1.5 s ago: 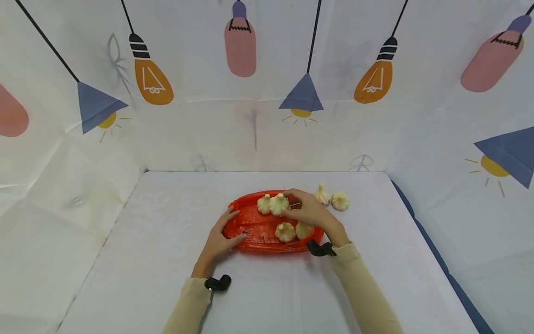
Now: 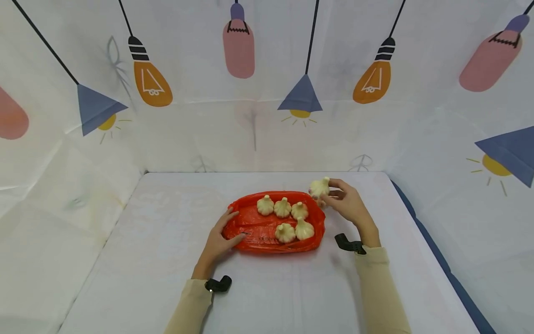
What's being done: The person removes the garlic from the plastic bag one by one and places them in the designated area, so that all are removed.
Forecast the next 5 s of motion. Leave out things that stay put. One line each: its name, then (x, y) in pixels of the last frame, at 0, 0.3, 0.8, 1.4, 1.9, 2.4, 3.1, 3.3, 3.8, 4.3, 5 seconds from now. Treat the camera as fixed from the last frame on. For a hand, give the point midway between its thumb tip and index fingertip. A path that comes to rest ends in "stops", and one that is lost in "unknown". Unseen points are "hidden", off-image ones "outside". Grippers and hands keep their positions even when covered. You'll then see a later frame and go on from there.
white garlic bulb: (319, 189) (329, 189) (345, 187) (357, 192) (359, 199) stops
right hand: (325, 189) (335, 190) (352, 188) (365, 192) (367, 200) (366, 201) (363, 203) (363, 202) (363, 202) (367, 200) (355, 195)

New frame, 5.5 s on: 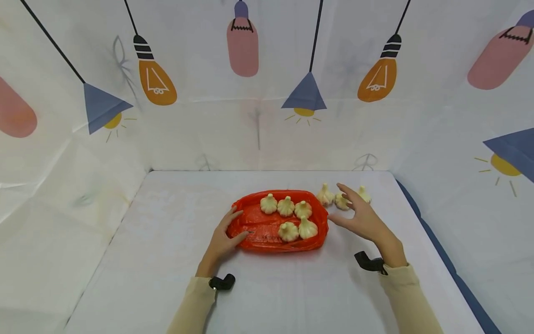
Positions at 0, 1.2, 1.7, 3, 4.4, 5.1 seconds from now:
white garlic bulb: (268, 204) (268, 204) (268, 204) (260, 212) (257, 210) (263, 204)
right hand: (335, 201) (300, 201) (281, 198) (259, 211) (258, 211) (266, 205)

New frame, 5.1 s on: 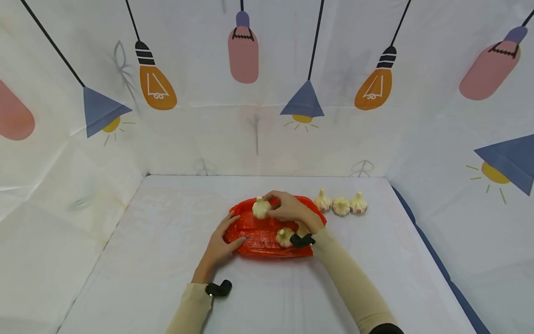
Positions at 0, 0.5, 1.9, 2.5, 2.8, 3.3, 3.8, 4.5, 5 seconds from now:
white garlic bulb: (261, 209) (270, 204) (351, 194) (376, 201) (381, 203) (382, 201) (379, 206) stops
right hand: (264, 210) (273, 206) (359, 198) (384, 205) (392, 207) (393, 205) (388, 209) (383, 210) (384, 211)

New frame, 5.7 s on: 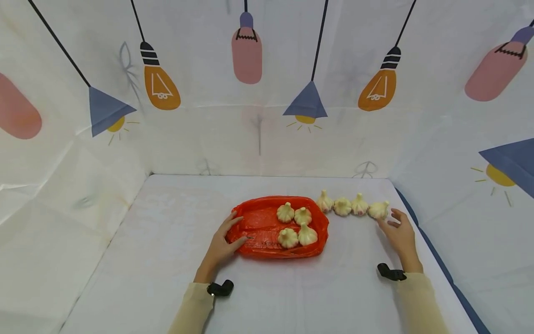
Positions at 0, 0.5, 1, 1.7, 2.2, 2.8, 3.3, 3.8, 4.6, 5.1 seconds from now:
white garlic bulb: (288, 238) (288, 238) (288, 238) (288, 238) (288, 238) (288, 238) (288, 238) (288, 238) (275, 232) (275, 235)
right hand: (391, 216) (389, 223) (380, 212) (357, 211) (332, 209) (308, 208) (293, 214) (287, 231) (270, 234) (275, 238)

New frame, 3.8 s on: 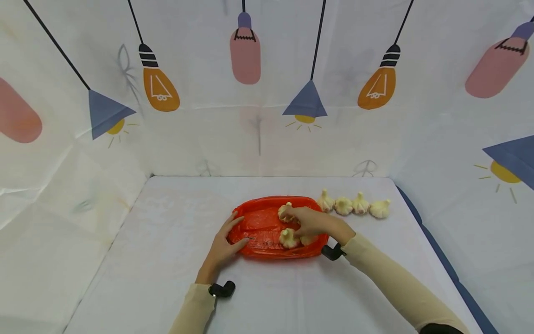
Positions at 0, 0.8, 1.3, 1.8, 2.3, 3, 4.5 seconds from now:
white garlic bulb: (289, 238) (276, 232) (276, 235) (276, 232) (276, 223) (294, 212) (337, 214)
right hand: (288, 231) (271, 234) (276, 238) (276, 235) (279, 225) (298, 215) (342, 216)

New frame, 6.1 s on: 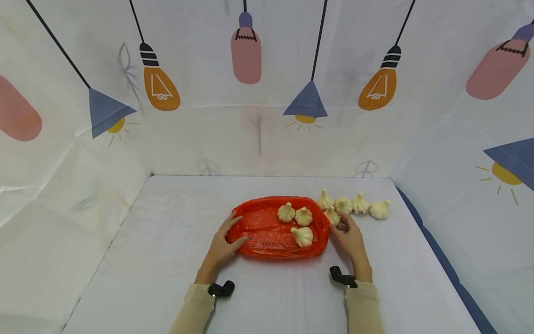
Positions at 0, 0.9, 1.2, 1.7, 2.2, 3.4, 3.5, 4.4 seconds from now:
white garlic bulb: (303, 237) (303, 237) (303, 237) (303, 237) (303, 237) (292, 235) (289, 235) (287, 235)
right hand: (337, 221) (337, 220) (340, 219) (325, 206) (304, 207) (290, 237) (287, 237) (284, 240)

